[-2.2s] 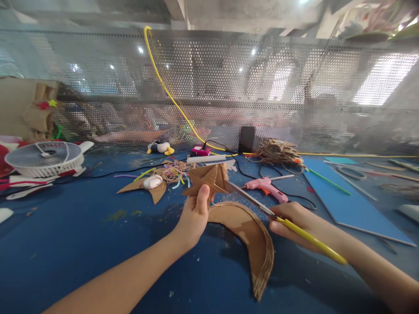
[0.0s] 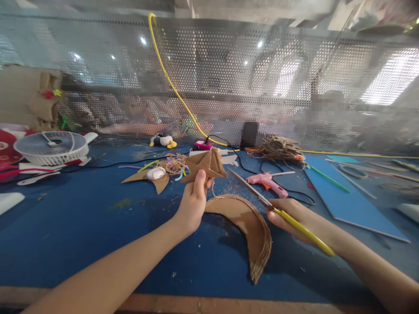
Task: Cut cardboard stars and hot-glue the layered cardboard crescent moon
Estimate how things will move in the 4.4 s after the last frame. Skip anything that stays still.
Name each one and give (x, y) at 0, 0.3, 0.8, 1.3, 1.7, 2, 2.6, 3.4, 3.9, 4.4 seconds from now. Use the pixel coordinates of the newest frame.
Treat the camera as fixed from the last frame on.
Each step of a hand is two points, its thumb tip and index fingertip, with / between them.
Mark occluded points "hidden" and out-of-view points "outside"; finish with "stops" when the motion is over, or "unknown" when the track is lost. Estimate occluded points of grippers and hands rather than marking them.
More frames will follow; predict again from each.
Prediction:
left hand: (202, 169)/(208, 190) (198, 166)/(203, 184) (201, 170)/(208, 189) (200, 169)/(207, 188) (202, 170)/(209, 190) (200, 169)/(206, 190) (201, 170)/(210, 186) (202, 168)/(212, 175) (205, 171)/(213, 184) (205, 174)/(212, 191)

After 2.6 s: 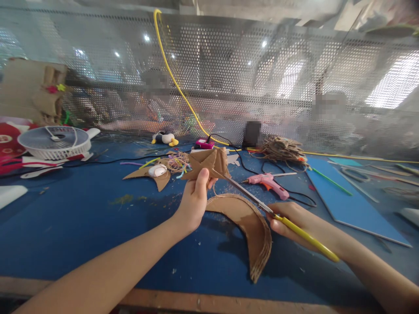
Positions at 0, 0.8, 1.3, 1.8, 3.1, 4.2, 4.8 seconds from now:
brown cardboard star: (207, 165) (207, 164) (208, 167) (210, 167) (210, 167) (212, 172) (215, 173)
left hand: (203, 168)/(212, 184) (204, 166)/(213, 174) (207, 169)/(215, 183) (207, 172)/(213, 190) (212, 171)/(210, 193) (216, 175)/(211, 196) (218, 177)/(218, 194)

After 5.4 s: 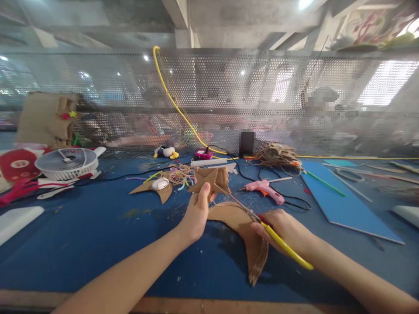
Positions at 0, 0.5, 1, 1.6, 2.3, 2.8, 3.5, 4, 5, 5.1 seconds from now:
brown cardboard star: (209, 181) (216, 184) (223, 189) (229, 195) (235, 202) (237, 197) (237, 199) (236, 197) (230, 197) (225, 191)
scissors with yellow and red handles: (263, 224) (266, 219) (285, 201) (269, 192) (259, 198) (263, 198) (259, 199) (259, 199) (261, 193) (269, 189)
right hand: (250, 225)/(268, 237) (255, 220)/(272, 229) (264, 203)/(265, 210) (249, 192)/(250, 192) (240, 204)/(248, 204) (244, 206)/(254, 205) (242, 206)/(256, 210) (242, 205)/(255, 211) (248, 195)/(255, 212) (262, 186)/(264, 207)

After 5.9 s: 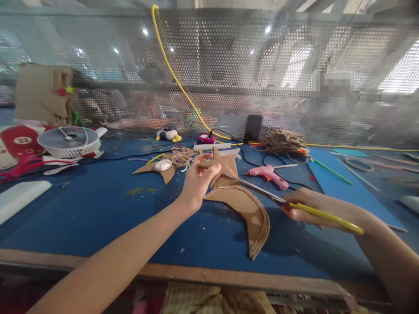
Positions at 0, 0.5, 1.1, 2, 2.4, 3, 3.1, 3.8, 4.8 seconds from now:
brown cardboard star: (222, 167) (224, 169) (224, 170) (222, 169) (224, 171) (224, 171) (224, 171) (197, 152) (229, 167)
scissors with yellow and red handles: (288, 204) (287, 205) (281, 207) (280, 212) (280, 215) (281, 218) (280, 218) (285, 225) (307, 217)
left hand: (218, 164)/(213, 156) (220, 166)/(215, 159) (221, 168)/(216, 161) (218, 166)/(215, 169) (219, 169)/(215, 172) (219, 169)/(216, 169) (219, 169)/(215, 170) (198, 151)/(196, 149) (225, 167)/(222, 165)
right hand: (284, 215)/(296, 219) (282, 218)/(294, 220) (274, 219)/(293, 220) (266, 216)/(285, 225) (267, 218)/(285, 228) (266, 219)/(281, 229) (265, 219)/(281, 230) (269, 225)/(294, 236) (236, 188)/(232, 183)

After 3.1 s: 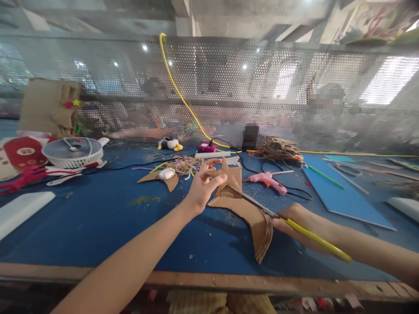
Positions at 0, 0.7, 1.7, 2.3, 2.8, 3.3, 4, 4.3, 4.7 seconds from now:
brown cardboard star: (229, 178) (203, 161) (234, 174) (241, 179) (244, 180) (243, 182) (243, 182) (246, 183) (244, 187)
scissors with yellow and red handles: (283, 220) (288, 227) (307, 216) stops
left hand: (224, 176)/(221, 176) (204, 159)/(201, 158) (231, 174)/(227, 172) (238, 179)/(236, 174) (238, 178)/(240, 175) (238, 179)/(246, 180) (240, 181)/(239, 176) (241, 185)/(238, 182) (241, 187)/(238, 189)
right hand: (268, 222)/(284, 233) (273, 228)/(296, 238) (242, 192)/(236, 188) (247, 195)/(237, 192) (249, 197)/(240, 195) (249, 199)/(238, 194) (249, 197)/(241, 194) (250, 196)/(243, 195) (248, 193)/(248, 202)

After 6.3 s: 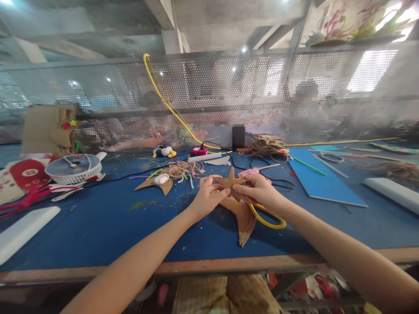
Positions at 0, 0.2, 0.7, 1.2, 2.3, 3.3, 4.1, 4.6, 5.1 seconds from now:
brown cardboard star: (230, 183) (231, 184) (229, 183) (231, 184) (229, 180) (228, 184) (226, 186) (211, 173) (209, 173)
scissors with yellow and red handles: (259, 210) (259, 210) (259, 210) (259, 210) (259, 210) (259, 210) (259, 210) (252, 201) (252, 197)
left hand: (231, 190)/(229, 195) (232, 189)/(229, 197) (225, 185)/(226, 194) (224, 186)/(225, 193) (224, 184)/(228, 193) (230, 186)/(226, 193) (227, 189)/(229, 187) (212, 173)/(213, 174) (210, 172)/(211, 177)
right hand: (232, 187)/(236, 190) (234, 182)/(234, 186) (234, 183)/(238, 192) (237, 177)/(244, 191) (231, 188)/(237, 196) (231, 189)/(233, 195) (232, 187)/(235, 196) (260, 195)/(271, 205) (265, 205)/(265, 202)

